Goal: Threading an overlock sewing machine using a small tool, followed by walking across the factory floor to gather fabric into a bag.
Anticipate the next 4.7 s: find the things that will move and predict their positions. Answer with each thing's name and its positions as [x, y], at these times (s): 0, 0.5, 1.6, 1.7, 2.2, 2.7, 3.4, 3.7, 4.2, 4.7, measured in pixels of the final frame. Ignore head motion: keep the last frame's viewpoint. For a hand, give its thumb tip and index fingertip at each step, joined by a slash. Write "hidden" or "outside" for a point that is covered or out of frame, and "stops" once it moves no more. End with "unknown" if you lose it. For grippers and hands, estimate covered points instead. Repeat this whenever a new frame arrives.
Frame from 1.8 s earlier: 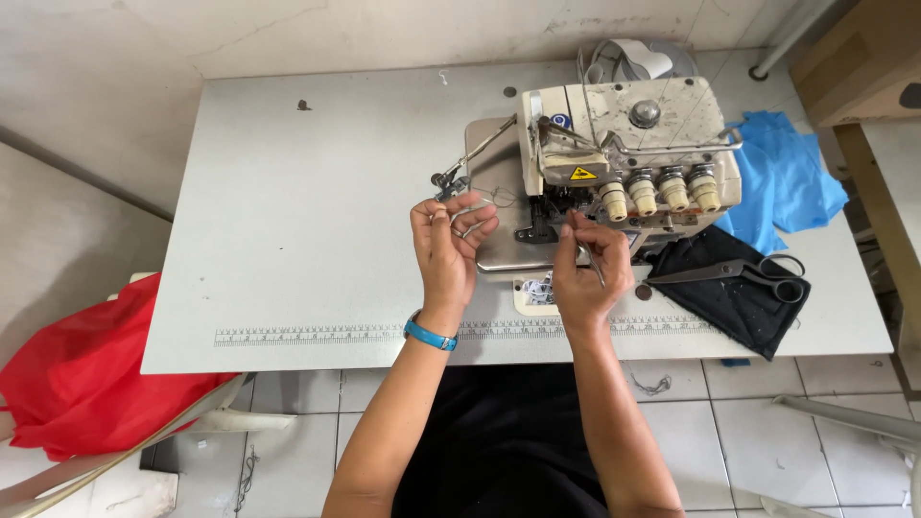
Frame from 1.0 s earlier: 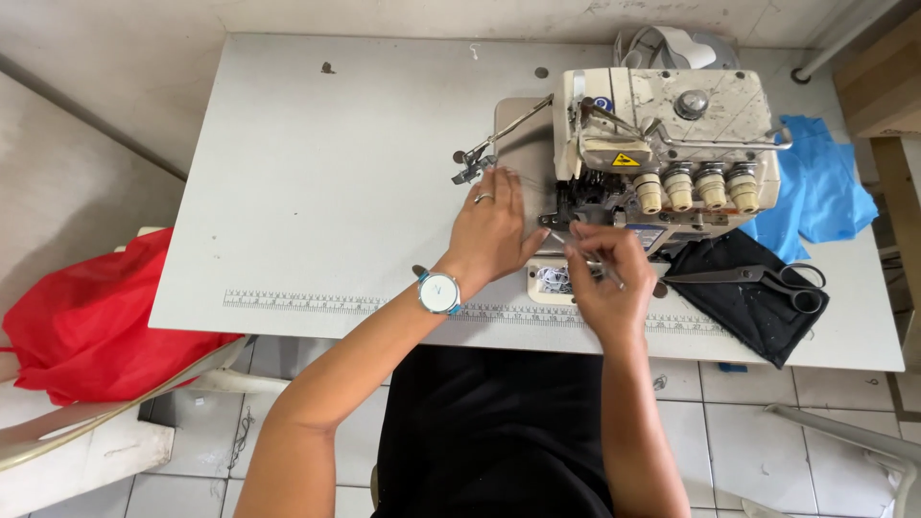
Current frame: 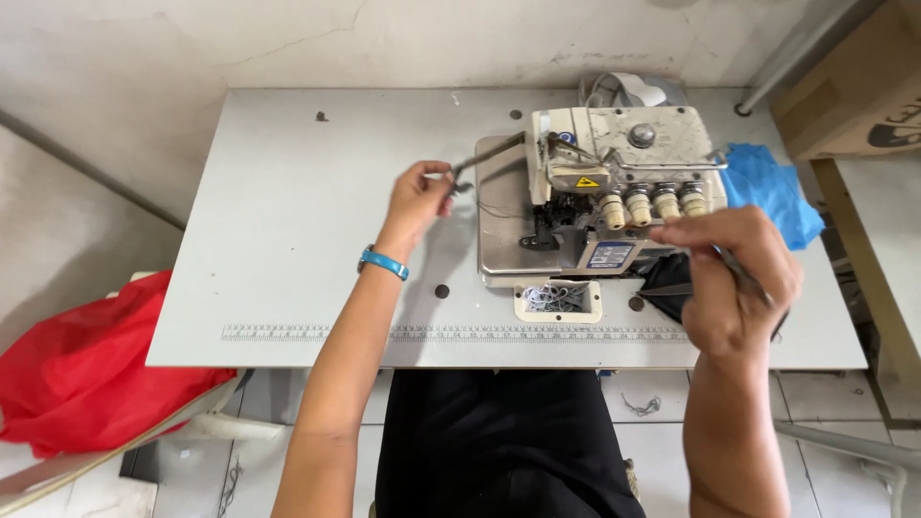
metal tweezers: [741, 273] hidden hidden hidden [761, 286] hidden hidden hidden hidden hidden
metal presser foot arm: [482, 158] [541, 223] [538, 234] [538, 235] [543, 235] [543, 235] hidden hidden hidden hidden
left hand: [449, 175]/[450, 171] [549, 220]/[525, 192] [540, 254]/[533, 223] [538, 255]/[534, 224] [509, 234]/[515, 224] [514, 240]/[519, 239] [492, 252]/[491, 246] [469, 249]/[469, 249] [508, 231]/[501, 233] [522, 221]/[479, 249]
right hand: [705, 245]/[673, 240] [553, 123]/[529, 94] [490, 121]/[534, 127] [493, 124]/[530, 126] [776, 289]/[757, 263] [727, 252]/[723, 243] [688, 271]/[691, 260] [683, 266]/[694, 264] [674, 259]/[689, 248] [600, 423]/[582, 462]

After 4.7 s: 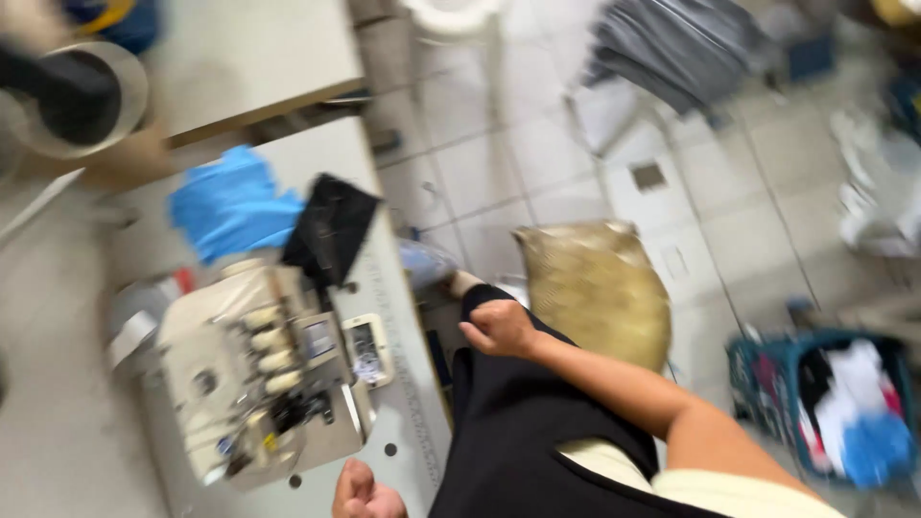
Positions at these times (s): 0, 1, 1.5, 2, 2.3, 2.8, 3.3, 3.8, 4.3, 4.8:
left hand: [347, 508]/[371, 504] [357, 143]/[371, 187] [434, 30]/[431, 82] [314, 17]/[322, 59] [323, 29]/[328, 66] [323, 37]/[321, 63] [322, 31]/[333, 64] [447, 34]/[460, 62] [417, 64]/[421, 88] outside
right hand: [461, 325]/[490, 332] [505, 116]/[531, 133] [562, 130]/[582, 149] [538, 86]/[549, 104] [573, 122]/[570, 145] [568, 105]/[565, 120] [571, 60]/[574, 73] outside outside outside

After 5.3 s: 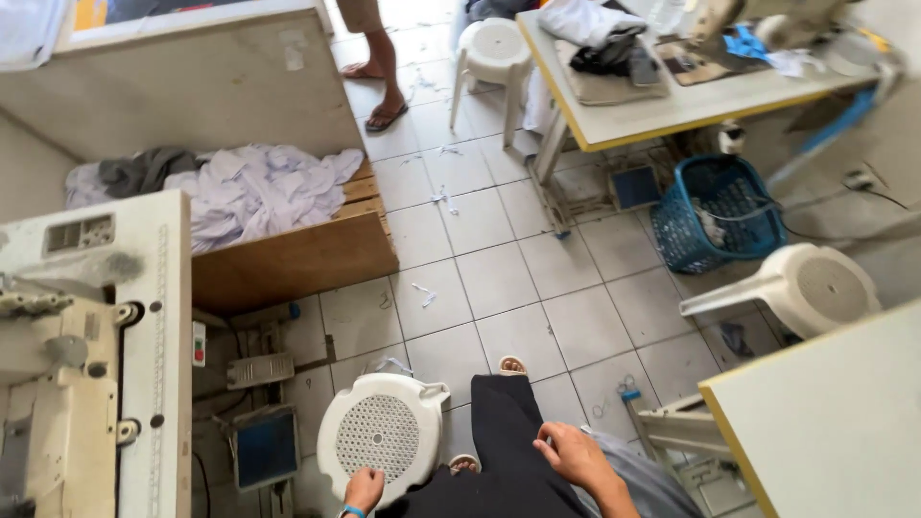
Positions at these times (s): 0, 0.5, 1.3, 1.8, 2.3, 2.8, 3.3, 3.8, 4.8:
left hand: [386, 459]/[380, 477] [460, 338]/[456, 350] [417, 325]/[414, 340] [343, 266]/[351, 274] [530, 354]/[541, 355] [608, 390]/[614, 389] [518, 408]/[526, 400] [487, 481]/[493, 475] outside
right hand: [537, 440]/[544, 442] [616, 300]/[616, 294] [508, 238]/[510, 240] [440, 165]/[440, 169] [396, 193]/[395, 196] [449, 349]/[446, 356] [439, 414]/[435, 416] [375, 495]/[376, 499] outside

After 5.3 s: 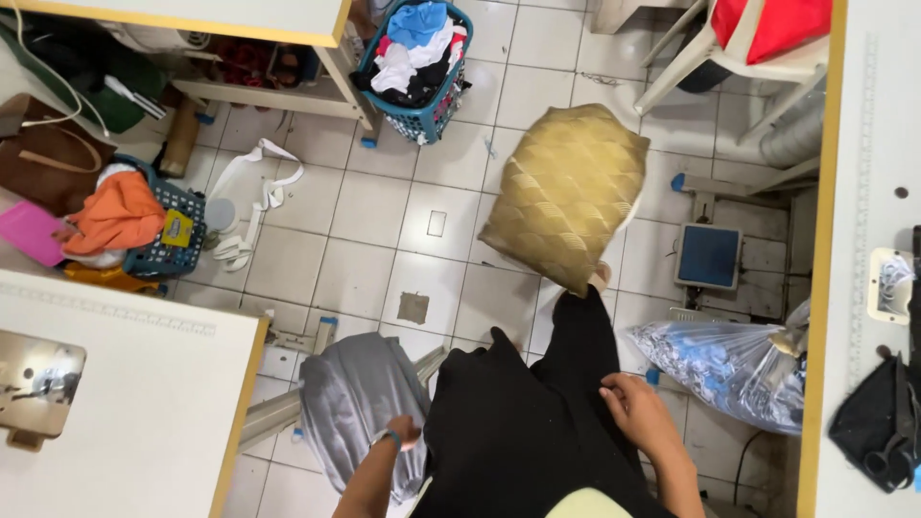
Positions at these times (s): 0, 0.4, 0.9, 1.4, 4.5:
red fabric bag: [774, 24] [774, 24] [774, 24] [774, 24] [13, 399]
left hand: [426, 419]/[415, 424] [523, 282]/[514, 287] [591, 243]/[576, 250] [589, 131]/[580, 144] [419, 393]/[425, 393]
right hand: [604, 391]/[602, 386] [682, 359]/[676, 359] [803, 236]/[790, 237] [781, 40]/[767, 48] outside

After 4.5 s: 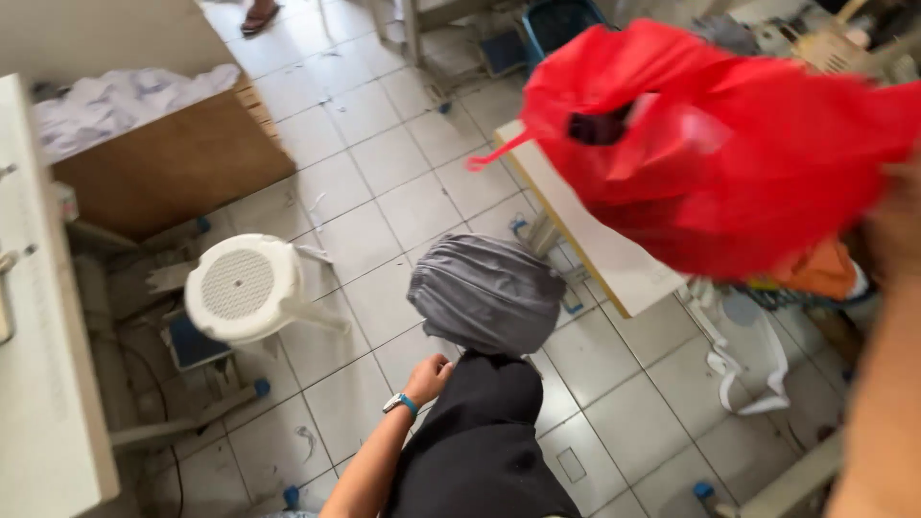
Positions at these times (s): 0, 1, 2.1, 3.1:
red fabric bag: [712, 144] [660, 137] [663, 136] [627, 176]
white fabric bundle: hidden [643, 150] [656, 155] [668, 181]
left hand: [452, 363]/[448, 362] [624, 98]/[611, 95] [660, 163]/[633, 147] [686, 226]/[663, 222]
right hand: [835, 177]/[858, 166] [672, 195]/[673, 179] [674, 172]/[668, 150] [707, 193]/[691, 169]

